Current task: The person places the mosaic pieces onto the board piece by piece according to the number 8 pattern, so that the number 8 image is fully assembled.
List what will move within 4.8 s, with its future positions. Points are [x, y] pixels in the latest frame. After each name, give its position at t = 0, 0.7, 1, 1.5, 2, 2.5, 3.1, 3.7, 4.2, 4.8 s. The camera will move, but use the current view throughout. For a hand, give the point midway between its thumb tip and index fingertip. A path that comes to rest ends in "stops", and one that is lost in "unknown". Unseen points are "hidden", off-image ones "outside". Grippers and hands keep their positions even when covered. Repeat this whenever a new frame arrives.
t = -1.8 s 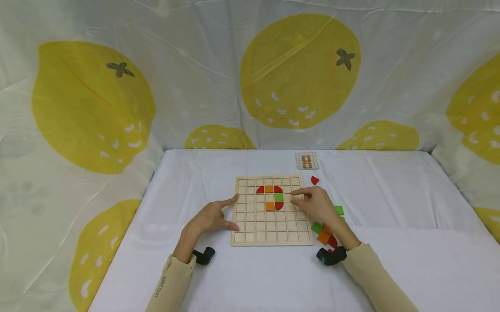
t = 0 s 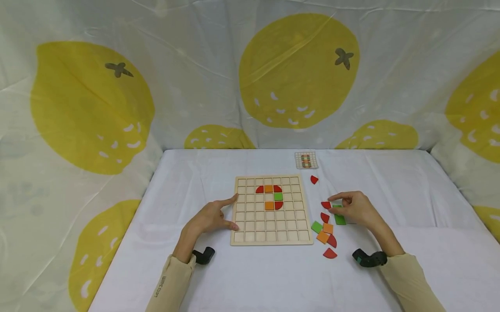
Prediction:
red quarter-circle tile: [326, 205] [321, 204] [317, 202] [284, 206] [263, 208] [261, 208] stops
right hand: [325, 206] [322, 206] [316, 205] [282, 208] [260, 209] [258, 208] [257, 206] [271, 204] [317, 204] [340, 209]

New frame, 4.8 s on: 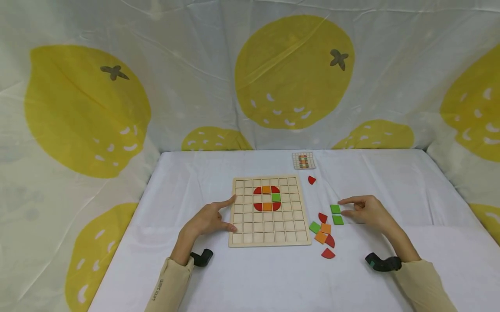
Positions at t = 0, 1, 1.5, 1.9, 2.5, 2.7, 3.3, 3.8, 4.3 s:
green square tile: [335, 209] [330, 206] [332, 205] [331, 206] [331, 205] [330, 203] [291, 196] [266, 199] [261, 198]
right hand: [337, 209] [330, 209] [331, 207] [330, 208] [330, 207] [328, 205] [287, 197] [261, 199] [257, 199]

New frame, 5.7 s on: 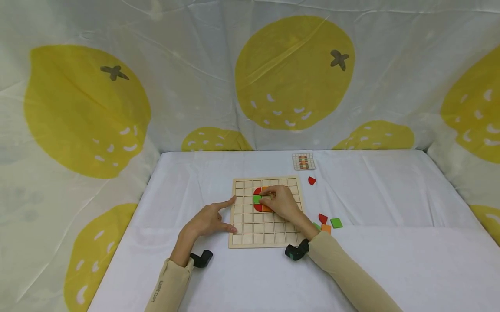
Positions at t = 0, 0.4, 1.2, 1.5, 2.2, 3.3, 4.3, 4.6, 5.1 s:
red quarter-circle tile: [312, 181] [312, 181] [312, 181] [312, 181] [312, 182] [310, 186] [288, 209] [281, 213] [279, 214]
right hand: [254, 199] [269, 195] [309, 189] [311, 182] [309, 185] [308, 187] [285, 213] [277, 217] [277, 217]

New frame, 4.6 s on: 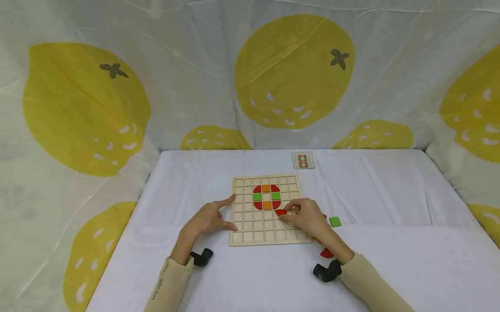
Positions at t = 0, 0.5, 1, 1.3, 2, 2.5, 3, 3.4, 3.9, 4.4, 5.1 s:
orange square tile: [326, 228] [326, 228] [326, 228] [326, 228] [326, 228] [325, 223] [325, 221] [325, 218] [288, 212] [270, 212] [268, 212]
right hand: [277, 216] [276, 216] [274, 217] [276, 215] [321, 220] [320, 225] [323, 224] [322, 220] [285, 213] [265, 214] [264, 214]

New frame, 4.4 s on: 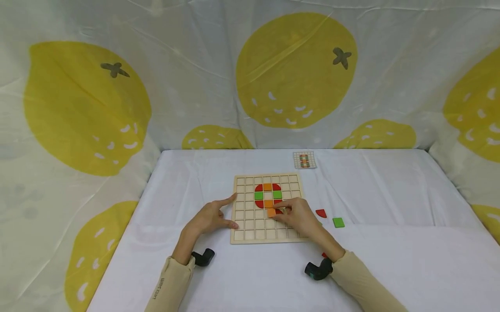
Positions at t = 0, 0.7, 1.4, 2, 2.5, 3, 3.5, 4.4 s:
right hand: [267, 214] [265, 214] [276, 209] [325, 214] [320, 215] [320, 217] stops

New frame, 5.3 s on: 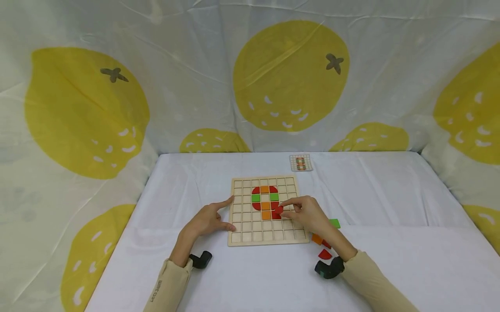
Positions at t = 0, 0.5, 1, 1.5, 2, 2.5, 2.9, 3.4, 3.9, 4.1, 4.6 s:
red quarter-circle tile: [278, 210] [260, 217] stops
right hand: [276, 212] [256, 217] [254, 217] [252, 216] [258, 216] [300, 218] [319, 227] [312, 231] [310, 230] [312, 226] [315, 223]

